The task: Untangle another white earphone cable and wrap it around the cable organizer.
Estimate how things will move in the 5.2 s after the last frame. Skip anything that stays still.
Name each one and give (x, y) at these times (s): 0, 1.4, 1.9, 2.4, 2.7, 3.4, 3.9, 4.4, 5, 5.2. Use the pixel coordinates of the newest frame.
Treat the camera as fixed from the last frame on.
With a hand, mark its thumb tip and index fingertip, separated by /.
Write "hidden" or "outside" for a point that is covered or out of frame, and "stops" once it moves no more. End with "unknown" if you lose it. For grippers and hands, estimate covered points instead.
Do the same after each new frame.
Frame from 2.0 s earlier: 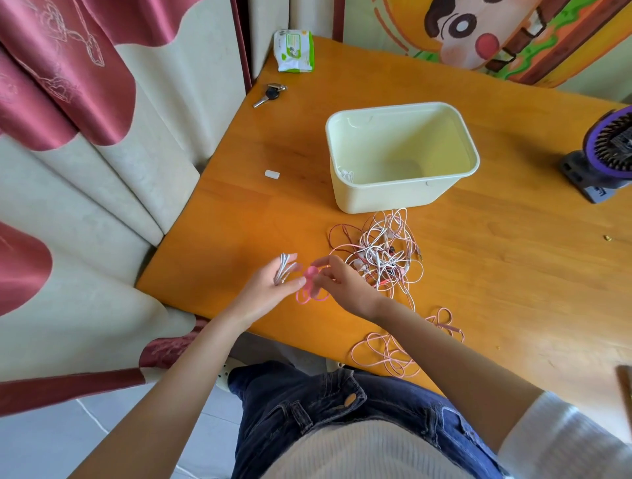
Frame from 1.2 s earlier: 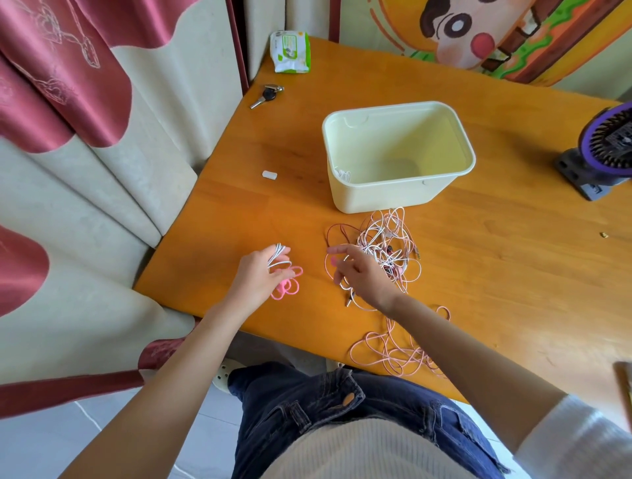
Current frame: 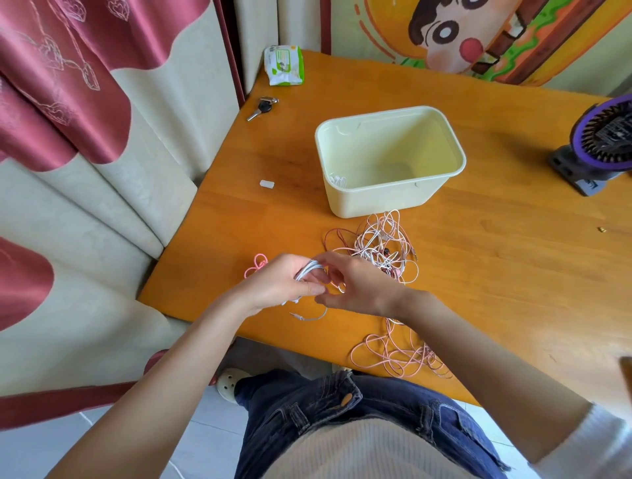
white earphones: (307, 272) (327, 291) (314, 313) (295, 293) (303, 297) (344, 296) (363, 307) (347, 305) (341, 290) (338, 288)
pink cable organizer strap: hidden hidden (332, 284) (324, 289) (332, 296) (378, 265) (378, 282) (361, 282) (347, 269) (365, 244)
left hand: (324, 287)/(329, 283) (331, 295)/(333, 312) (323, 306)/(323, 312) (309, 272)/(311, 293) (317, 277)/(316, 296) (350, 304)/(339, 299) (373, 311)/(366, 294) (351, 314)/(344, 286) (337, 294)/(339, 309) (315, 289)/(330, 295)
right hand: (314, 295)/(310, 265) (333, 279)/(338, 293) (345, 281)/(341, 282) (337, 301)/(334, 302) (348, 321)/(343, 318) (367, 269)/(368, 287) (369, 289)/(389, 303) (351, 292)/(370, 301) (340, 274)/(353, 290) (358, 240)/(357, 264)

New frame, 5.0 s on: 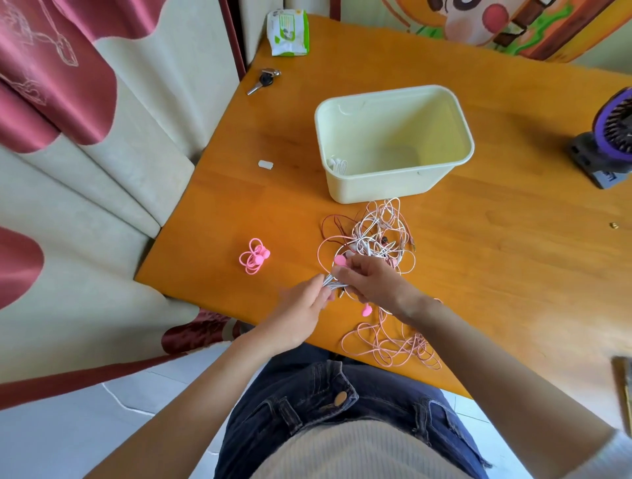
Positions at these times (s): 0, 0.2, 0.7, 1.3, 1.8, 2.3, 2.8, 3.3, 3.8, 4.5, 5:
white earphones: (332, 281) (330, 279) (319, 270) (307, 260) (318, 255) (329, 250) (334, 278) (317, 263) (300, 249) (335, 283) (333, 257)
pink cable organizer strap: (340, 261) (360, 235) (316, 239) (308, 239) (307, 254) (324, 258) (329, 270) (318, 266) (295, 236) (325, 273) (321, 250)
left hand: (328, 285)/(330, 300) (307, 278)/(322, 285) (302, 277)/(325, 266) (307, 257)/(296, 229) (294, 256)/(300, 257) (322, 252)/(323, 269) (326, 275)/(314, 292) (319, 248)/(322, 269) (304, 236)/(324, 240) (332, 283)/(323, 301) (326, 252)/(310, 278)
right hand: (332, 266)/(344, 282) (353, 231)/(351, 255) (313, 240)/(317, 248) (307, 238)/(309, 242) (302, 247)/(304, 250) (331, 266)/(327, 268) (335, 268)/(330, 264) (313, 252)/(303, 254) (305, 255)/(305, 244) (327, 261)/(325, 255) (327, 227)/(322, 226)

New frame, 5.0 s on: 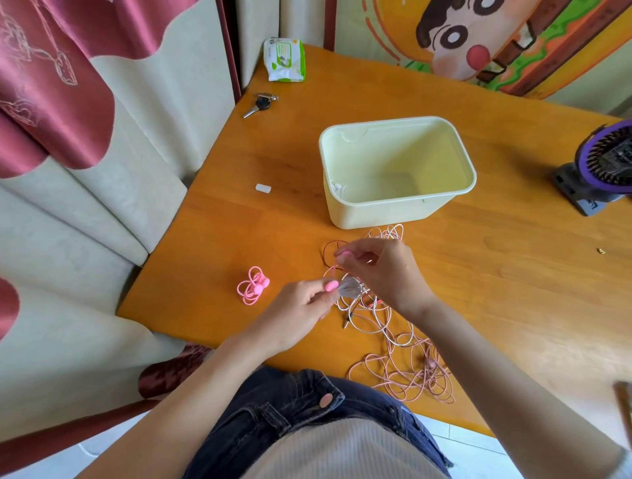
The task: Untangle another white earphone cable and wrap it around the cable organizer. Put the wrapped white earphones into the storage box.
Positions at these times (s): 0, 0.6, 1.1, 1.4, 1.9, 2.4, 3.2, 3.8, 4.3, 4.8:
white earphones: (348, 289) (300, 269) (300, 312) (315, 286) (308, 292) (305, 279) (323, 247) (337, 230) (335, 206) (376, 156)
pink cable organizer strap: (334, 281) (301, 257) (321, 270) (317, 265) (318, 269) (316, 256) (326, 233) (330, 214) (342, 191) (387, 144)
left hand: (340, 285)/(324, 313) (295, 246)/(318, 239) (322, 275)/(328, 288) (319, 271)/(329, 292) (318, 266)/(325, 277) (313, 251)/(317, 269) (336, 235)/(329, 224) (341, 220)/(338, 221) (349, 212)/(351, 199) (342, 197)/(340, 187)
right hand: (338, 257)/(334, 256) (328, 257)/(328, 266) (320, 265)/(313, 268) (316, 266)/(322, 254) (323, 262)/(312, 255) (308, 262)/(317, 250) (326, 242)/(330, 235) (345, 218)/(344, 214) (351, 200)/(350, 203) (396, 150)/(393, 152)

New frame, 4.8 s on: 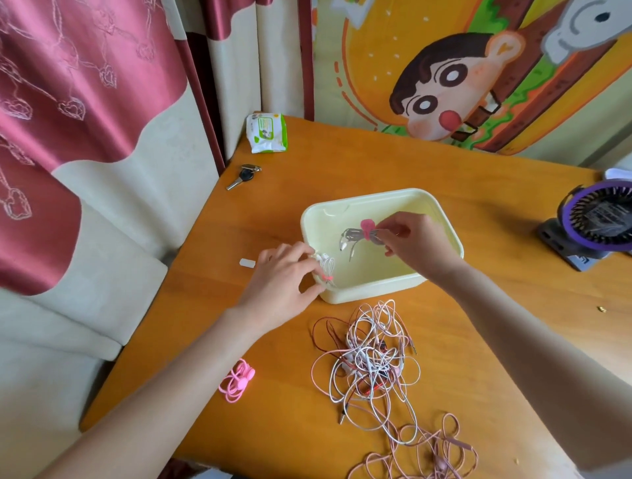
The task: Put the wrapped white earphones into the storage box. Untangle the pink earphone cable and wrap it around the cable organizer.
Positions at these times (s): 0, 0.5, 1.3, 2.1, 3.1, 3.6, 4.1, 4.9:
white earphones: (359, 236) (332, 269) (350, 249) stops
pink cable organizer strap: (368, 228) (333, 266) (342, 260) (342, 260) (342, 260) (342, 260) hidden hidden
pink earphones: (420, 454) (420, 454) (420, 454) (420, 454) (439, 436) (424, 412) (417, 385) (424, 410)
left hand: (327, 283)/(325, 271) (330, 288)/(324, 279) (341, 348)/(342, 333) (322, 368)/(337, 367) (355, 423)/(369, 410) (407, 392)/(404, 415) (390, 384)/(391, 393) (287, 366)/(285, 399)
right hand: (379, 231)/(375, 234) (345, 265)/(343, 268) (344, 359)/(343, 335) (371, 385)/(373, 383) outside/(390, 475) (443, 390)/(430, 386) (497, 348)/(491, 379) (451, 370)/(479, 398)

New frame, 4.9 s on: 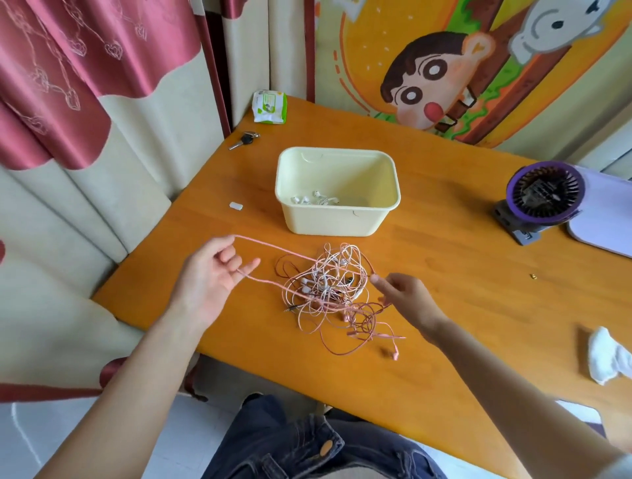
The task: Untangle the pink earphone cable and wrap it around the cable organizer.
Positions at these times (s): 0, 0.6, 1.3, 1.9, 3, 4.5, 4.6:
pink earphones: (351, 314) (274, 303) (276, 306) (282, 320) (263, 272) (267, 322) (251, 323)
left hand: (236, 235)/(228, 247) (179, 223)/(182, 235) (291, 314)/(289, 320) (284, 280)/(290, 291) (238, 237)/(245, 251) (268, 270)/(280, 287) (259, 265)/(270, 282)
right hand: (369, 275)/(387, 298) (330, 241)/(335, 266) (284, 179)/(263, 182) (279, 307)/(281, 307) (295, 303)/(299, 305) (304, 288)/(301, 275) (290, 324)/(280, 295)

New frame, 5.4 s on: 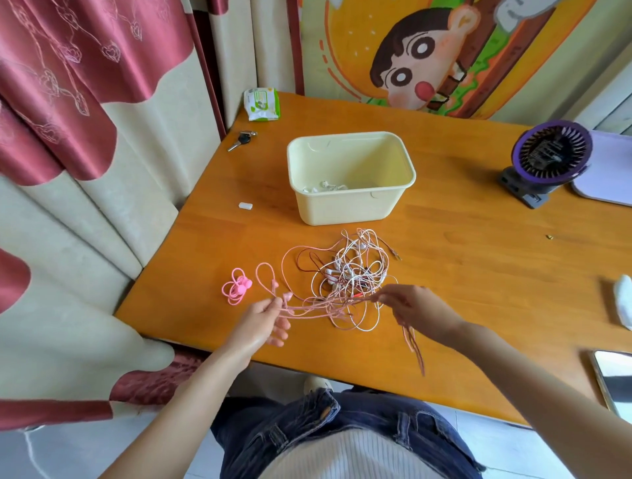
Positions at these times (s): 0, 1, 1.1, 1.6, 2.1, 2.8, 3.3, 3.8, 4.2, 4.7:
pink earphones: (331, 306) (340, 322) (339, 322) (340, 319) (336, 318) (337, 324) (338, 323) (333, 332) (319, 337) (304, 334)
left hand: (281, 296)/(294, 298) (293, 302)/(301, 295) (292, 288)/(300, 290) (263, 279)/(265, 294) (251, 292)/(251, 302) (302, 286)/(296, 303) (275, 283)/(267, 297) (294, 305)/(291, 326) (325, 290)/(310, 304) (292, 273)/(289, 289)
right hand: (378, 294)/(371, 301) (334, 287)/(331, 294) (342, 283)/(335, 293) (356, 279)/(349, 292) (393, 231)/(378, 249) (371, 266)/(380, 283) (406, 280)/(412, 302) (403, 277)/(402, 266) (314, 292)/(305, 303) (398, 260)/(382, 268)

